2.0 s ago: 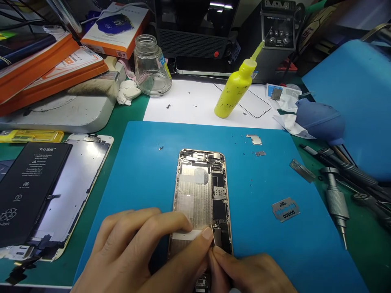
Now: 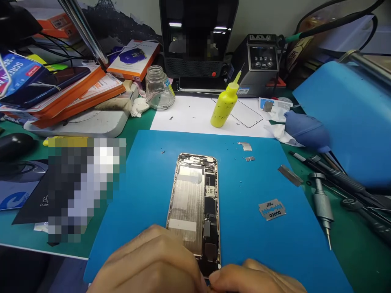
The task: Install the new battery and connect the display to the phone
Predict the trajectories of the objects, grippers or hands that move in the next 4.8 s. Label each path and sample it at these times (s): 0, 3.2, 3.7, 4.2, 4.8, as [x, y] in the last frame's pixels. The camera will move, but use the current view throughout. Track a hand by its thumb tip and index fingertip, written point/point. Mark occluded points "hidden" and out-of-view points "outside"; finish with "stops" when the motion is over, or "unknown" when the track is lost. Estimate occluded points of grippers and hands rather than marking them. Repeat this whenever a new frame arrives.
gray Phillips screwdriver with plus-marked cap: hidden hidden hidden [248, 261] [239, 264]

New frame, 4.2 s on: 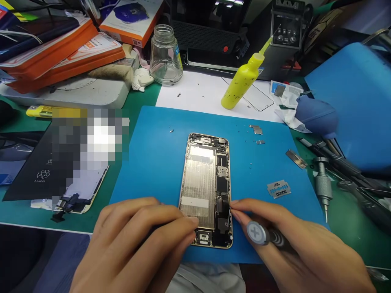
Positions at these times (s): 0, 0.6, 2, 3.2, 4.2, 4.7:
gray Phillips screwdriver with plus-marked cap: [264, 234] [254, 237] [254, 236] [260, 238] hidden hidden
left hand: [174, 227]/[191, 224] [193, 227]/[206, 219] [183, 229]/[205, 230] [196, 256]/[209, 232] unknown
right hand: [253, 215]/[235, 205] [248, 222]/[222, 213] [232, 215]/[220, 211] [254, 223]/[225, 207] unknown

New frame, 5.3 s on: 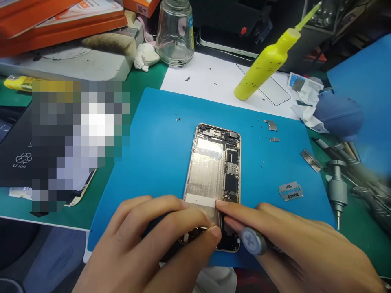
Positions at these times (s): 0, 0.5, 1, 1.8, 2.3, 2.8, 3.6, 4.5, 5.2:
gray Phillips screwdriver with plus-marked cap: [257, 242] [284, 237] [285, 250] [289, 255] [320, 283] hidden hidden [307, 272] [294, 249]
small thin metal bracket: hidden hidden hidden hidden [260, 244] outside [250, 270] [242, 257] [237, 242]
left hand: [188, 236]/[216, 232] [208, 231]/[216, 222] unknown
right hand: [258, 225]/[226, 206] [249, 210]/[233, 189] [262, 222]/[242, 203] [268, 218]/[253, 206] [274, 234]/[270, 238] unknown

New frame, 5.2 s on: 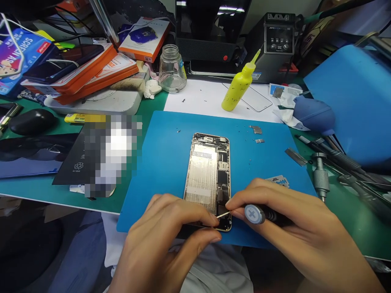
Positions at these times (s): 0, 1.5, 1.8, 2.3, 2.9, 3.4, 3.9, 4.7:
gray Phillips screwdriver with plus-marked cap: [261, 214] [226, 207] [256, 212] [238, 214] [275, 238] [271, 225] [270, 221] [256, 206]
small thin metal bracket: [223, 215] hidden [221, 219] [221, 222] [226, 227] [231, 231] [227, 220] [223, 190]
left hand: [209, 224]/[210, 222] [190, 210]/[211, 208] [197, 216]/[209, 209] [214, 218]/[218, 211] [207, 214]/[224, 232] [220, 244]/[238, 259] [202, 225]/[224, 236] [195, 213]/[210, 210]
right hand: [243, 204]/[232, 211] [232, 197]/[213, 205] [243, 202]/[224, 206] [239, 210]/[219, 220] [223, 225]/[212, 205] [228, 228]/[219, 204] [235, 213]/[226, 218] [248, 197]/[228, 194]

